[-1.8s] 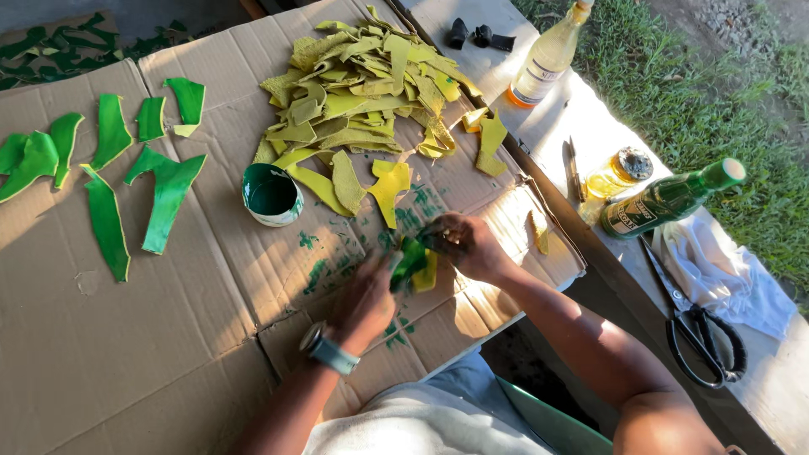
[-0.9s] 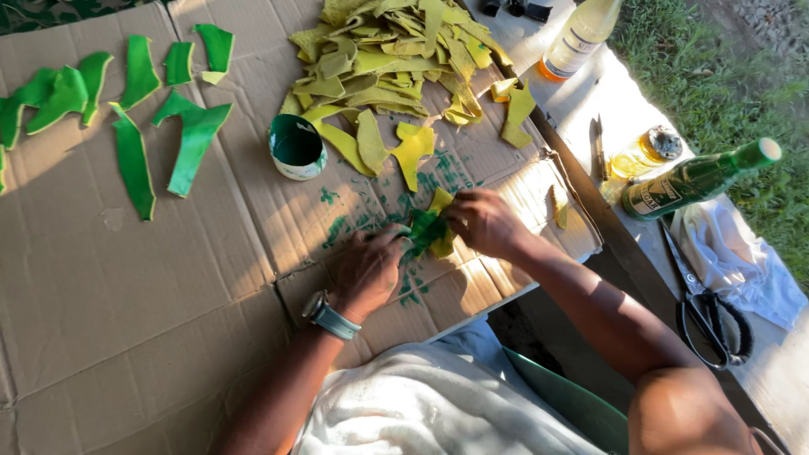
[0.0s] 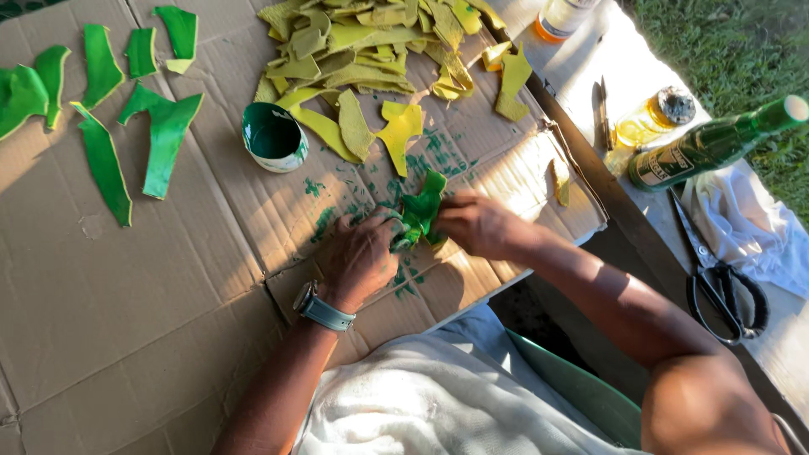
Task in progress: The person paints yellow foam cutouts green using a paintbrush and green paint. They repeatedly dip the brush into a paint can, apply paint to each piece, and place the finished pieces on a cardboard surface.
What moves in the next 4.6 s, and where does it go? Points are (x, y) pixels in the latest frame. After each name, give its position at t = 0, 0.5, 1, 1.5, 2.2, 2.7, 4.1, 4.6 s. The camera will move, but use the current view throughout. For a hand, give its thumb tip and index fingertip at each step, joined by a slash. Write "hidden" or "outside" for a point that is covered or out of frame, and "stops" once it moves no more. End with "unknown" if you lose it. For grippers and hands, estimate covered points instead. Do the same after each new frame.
notched foam cutout: (422, 209) (426, 216) (420, 218) (419, 194) (421, 197) (415, 224) (419, 210) (411, 220)
small green-stained paint sponge: (437, 231) (437, 186) (415, 184) (401, 226) (401, 229) (411, 199) (440, 215) (411, 190)
left hand: (388, 250)/(397, 230) (384, 249)/(395, 229) (393, 251)/(390, 207) (376, 253)/(386, 208) (381, 260)/(382, 213) (401, 257)/(390, 190) (388, 249)/(390, 204) (382, 252)/(374, 202)
right hand: (445, 237)/(433, 230) (439, 214)/(439, 206) (422, 206)/(416, 198) (417, 234)/(403, 226) (413, 236)/(403, 223) (422, 221)/(417, 209) (437, 232)/(436, 223) (420, 225)/(415, 215)

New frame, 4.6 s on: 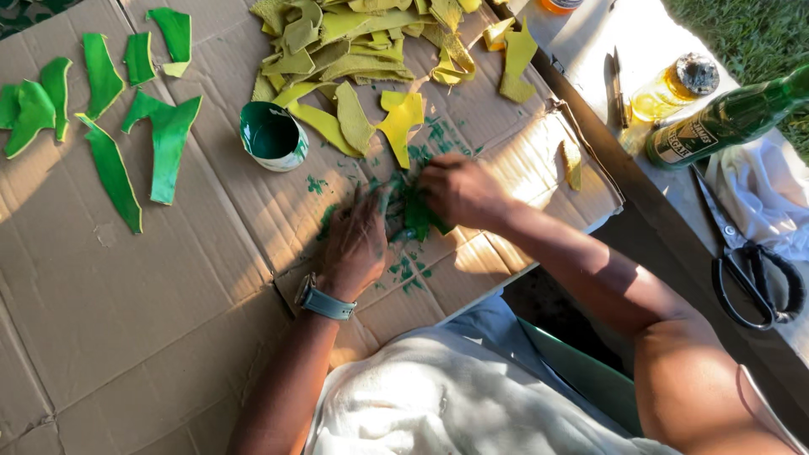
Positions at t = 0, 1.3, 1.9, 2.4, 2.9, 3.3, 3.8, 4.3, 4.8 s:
notched foam cutout: (420, 211) (416, 193) (419, 195) (425, 199) (425, 209) (412, 202) (411, 217) (416, 202) (407, 219)
small green-stained paint sponge: (418, 181) (411, 216) (434, 217) (446, 253) (438, 209) (414, 210) (411, 197) (466, 151) (406, 193)
left hand: (392, 244)/(382, 196) (402, 233)/(385, 170) (401, 240)/(387, 178) (407, 247)/(388, 180) (398, 243)/(388, 183) (403, 245)/(386, 180) (403, 247)/(385, 185) (413, 251)/(371, 201) (415, 248)/(391, 216)
right hand: (429, 215)/(424, 206) (422, 212)/(417, 206) (446, 211)/(442, 204) (453, 248)/(446, 237) (441, 197)/(439, 194) (423, 205)/(420, 199) (414, 211)/(416, 202) (473, 153)/(466, 146) (413, 200)/(406, 189)

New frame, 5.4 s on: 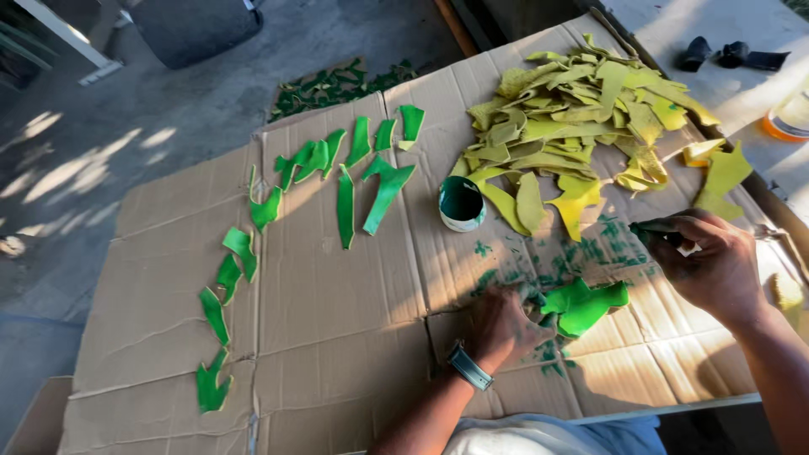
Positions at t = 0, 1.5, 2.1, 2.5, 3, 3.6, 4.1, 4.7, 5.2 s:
notched foam cutout: (584, 305) (304, 205) (304, 194) stops
tapered foam cutout: hidden hidden hidden hidden hidden hidden (587, 260) (573, 261) (572, 281)
small green-stained paint sponge: (652, 233) (601, 234) (608, 252) (617, 247) (628, 243) (628, 241) (706, 204) (561, 187) (687, 183)
left hand: (555, 329)/(525, 296) (301, 215)/(288, 208) (548, 223)/(537, 182) (600, 204)/(595, 168) (550, 138)/(547, 127) (573, 83)/(573, 79) (536, 299)/(549, 268) (534, 321)/(554, 304) (582, 250)/(592, 241)
right hand: (647, 243)/(645, 227) (606, 241)/(606, 232) (616, 255)/(617, 254) (622, 250)/(622, 248) (634, 244)/(631, 240) (635, 244)/(630, 239) (717, 200)/(716, 194) (558, 183)/(557, 179) (690, 175)/(688, 175)

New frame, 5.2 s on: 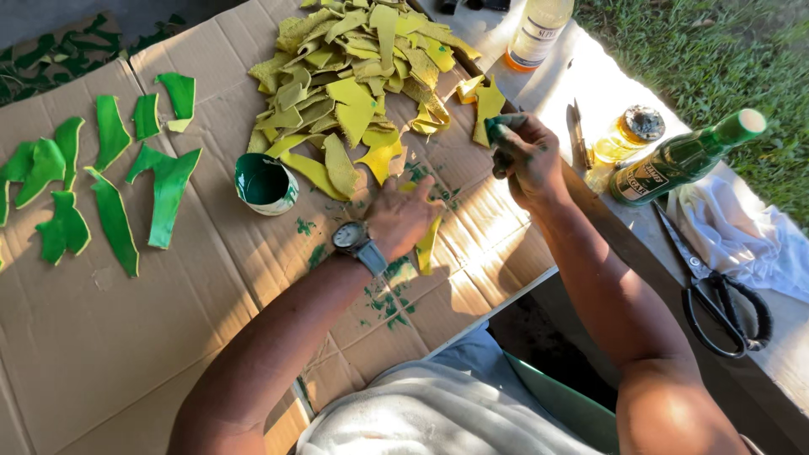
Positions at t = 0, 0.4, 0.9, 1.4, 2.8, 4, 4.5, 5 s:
tapered foam cutout: (427, 240) (437, 244) (408, 254) (416, 242) (409, 242) (424, 231) (424, 231) (429, 240)
small green-stained paint sponge: (497, 130) (517, 120) (395, 199) (426, 150) (404, 170) (414, 154) (418, 148) (388, 215)
left hand: (430, 207)/(436, 197) (429, 248)/(426, 226) (394, 279)/(395, 274) (402, 302)/(403, 275) (389, 251)/(395, 233) (426, 315)/(413, 294) (442, 293)/(425, 269) (431, 306)/(422, 262)
right hand: (498, 123)/(496, 123) (518, 127)/(518, 123) (404, 189)/(405, 178) (417, 175)/(411, 167) (409, 172)/(405, 174) (411, 151)/(412, 152) (412, 155)/(413, 155) (404, 216)/(394, 212)

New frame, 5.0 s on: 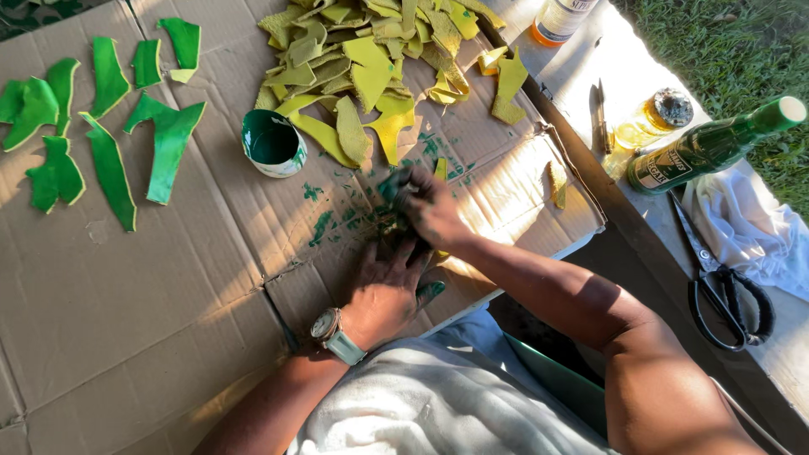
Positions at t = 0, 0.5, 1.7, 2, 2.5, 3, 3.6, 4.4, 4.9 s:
tapered foam cutout: (439, 215) (444, 219) (442, 236) (479, 185) (437, 191) (424, 201) (443, 227) (415, 181) (420, 184)
small green-stained paint sponge: (394, 186) (401, 169) (542, 68) (549, 71) (416, 160) (411, 155) (280, 99) (408, 113) (425, 155)
left hand: (434, 283)/(426, 237) (423, 288)/(426, 242) (430, 205)/(435, 179) (428, 194)/(428, 179) (405, 249)/(414, 229) (400, 251)/(412, 224) (407, 239)/(411, 228) (387, 241)/(395, 207) (389, 242)/(403, 212)
right hand: (412, 188)/(401, 183) (414, 161)/(405, 147) (546, 67)/(545, 66) (548, 70)/(545, 69) (421, 170)/(416, 164) (425, 122)/(423, 123) (288, 115)/(282, 92) (406, 121)/(401, 113) (421, 152)/(419, 149)

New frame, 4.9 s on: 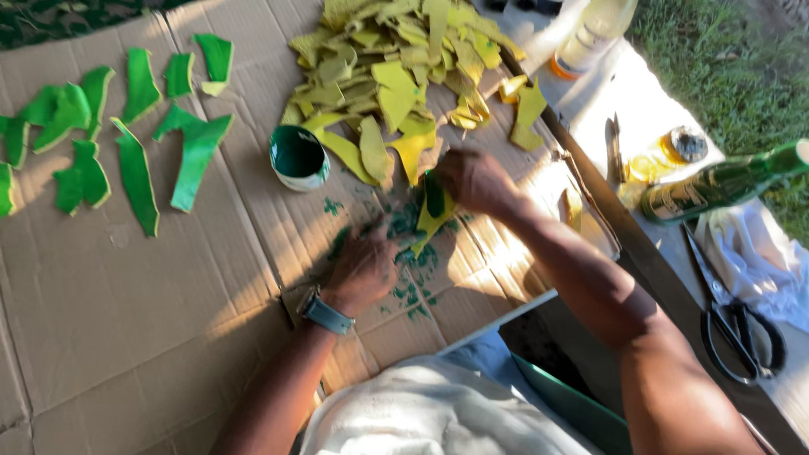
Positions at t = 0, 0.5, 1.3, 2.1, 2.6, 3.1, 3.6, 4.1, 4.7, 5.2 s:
small green-stained paint sponge: (436, 181) (435, 209) (455, 204) (425, 180) (436, 181) (447, 171) (436, 227) (451, 194) (428, 187) (421, 259)
left hand: (399, 263)/(414, 235) (398, 256)/(397, 203) (390, 245)/(393, 219) (388, 253)/(394, 230) (384, 246)/(398, 216) (381, 244)/(402, 193) (399, 249)/(401, 214) (393, 251)/(399, 220) (387, 253)/(409, 211) (388, 257)/(389, 196)
right hand: (433, 178)/(430, 175) (431, 229)/(431, 224) (452, 217)/(451, 208) (428, 176)/(429, 172) (433, 188)/(430, 181) (442, 212)/(439, 208) (437, 235)/(436, 227) (448, 211)/(446, 204) (432, 179)/(431, 171) (429, 272)/(428, 263)

